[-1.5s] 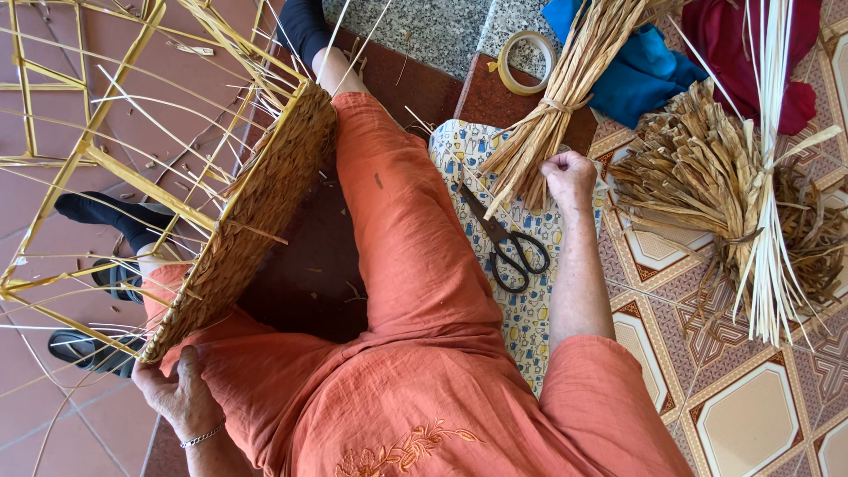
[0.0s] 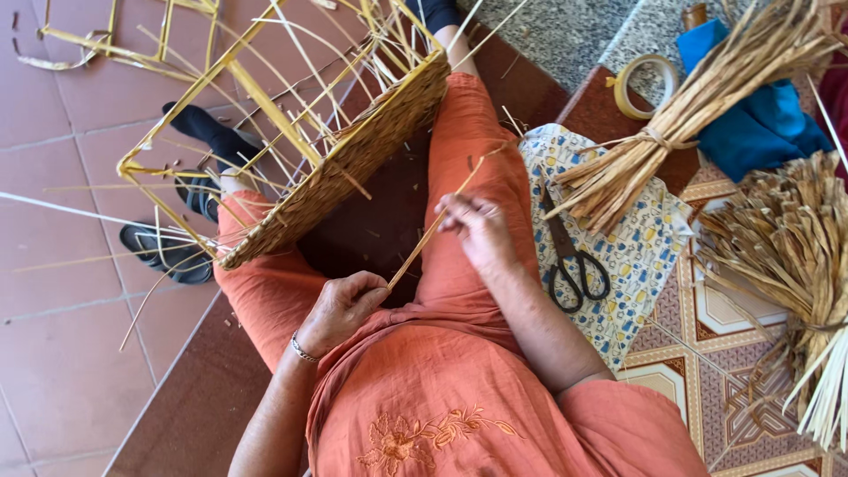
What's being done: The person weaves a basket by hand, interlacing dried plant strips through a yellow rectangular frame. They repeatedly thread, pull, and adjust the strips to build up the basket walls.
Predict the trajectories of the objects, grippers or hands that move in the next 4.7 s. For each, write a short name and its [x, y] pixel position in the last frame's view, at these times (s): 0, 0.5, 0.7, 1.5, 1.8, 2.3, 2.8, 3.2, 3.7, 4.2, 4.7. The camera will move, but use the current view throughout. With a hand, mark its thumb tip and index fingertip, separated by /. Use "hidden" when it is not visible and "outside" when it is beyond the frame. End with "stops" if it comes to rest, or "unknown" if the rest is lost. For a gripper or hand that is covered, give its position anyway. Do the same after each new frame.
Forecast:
single dried plant strip: [435, 225] [425, 215] [420, 217] [417, 233] [407, 229] [412, 223] [425, 219] [416, 221] [382, 180] [399, 203] [409, 212]
black scissors: [564, 246] [564, 246] [564, 246] [564, 246] [559, 235] [575, 255] [543, 266] [532, 235] [551, 233] [535, 243] [535, 243]
left hand: [383, 292]/[383, 288] [342, 318]/[343, 320] [341, 310]/[340, 303] [446, 213]/[447, 213] [429, 200]/[432, 202] [434, 191]/[438, 191] [463, 186]/[462, 188] [459, 186]/[454, 189] [401, 150]/[400, 151] [418, 184]/[422, 182] [389, 237]/[393, 237]
right hand: [452, 200]/[447, 202] [495, 122]/[491, 122] [489, 127]/[486, 128] [528, 157]/[525, 161] [562, 248]/[572, 240] [576, 282]/[589, 263] [563, 304]/[548, 244] [544, 255]/[527, 234] [542, 226]/[556, 208] [433, 177]/[422, 163] [525, 67]/[512, 84]

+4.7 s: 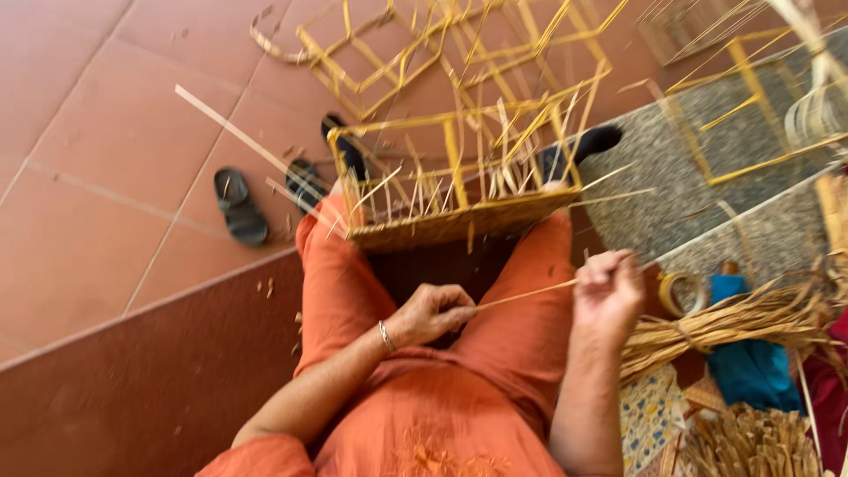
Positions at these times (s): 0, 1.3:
single dried plant strip: [497, 302] [426, 259]
left hand: [471, 312]/[470, 313] [413, 220]/[424, 221]
right hand: [634, 256]/[622, 261] [419, 221]/[422, 225]

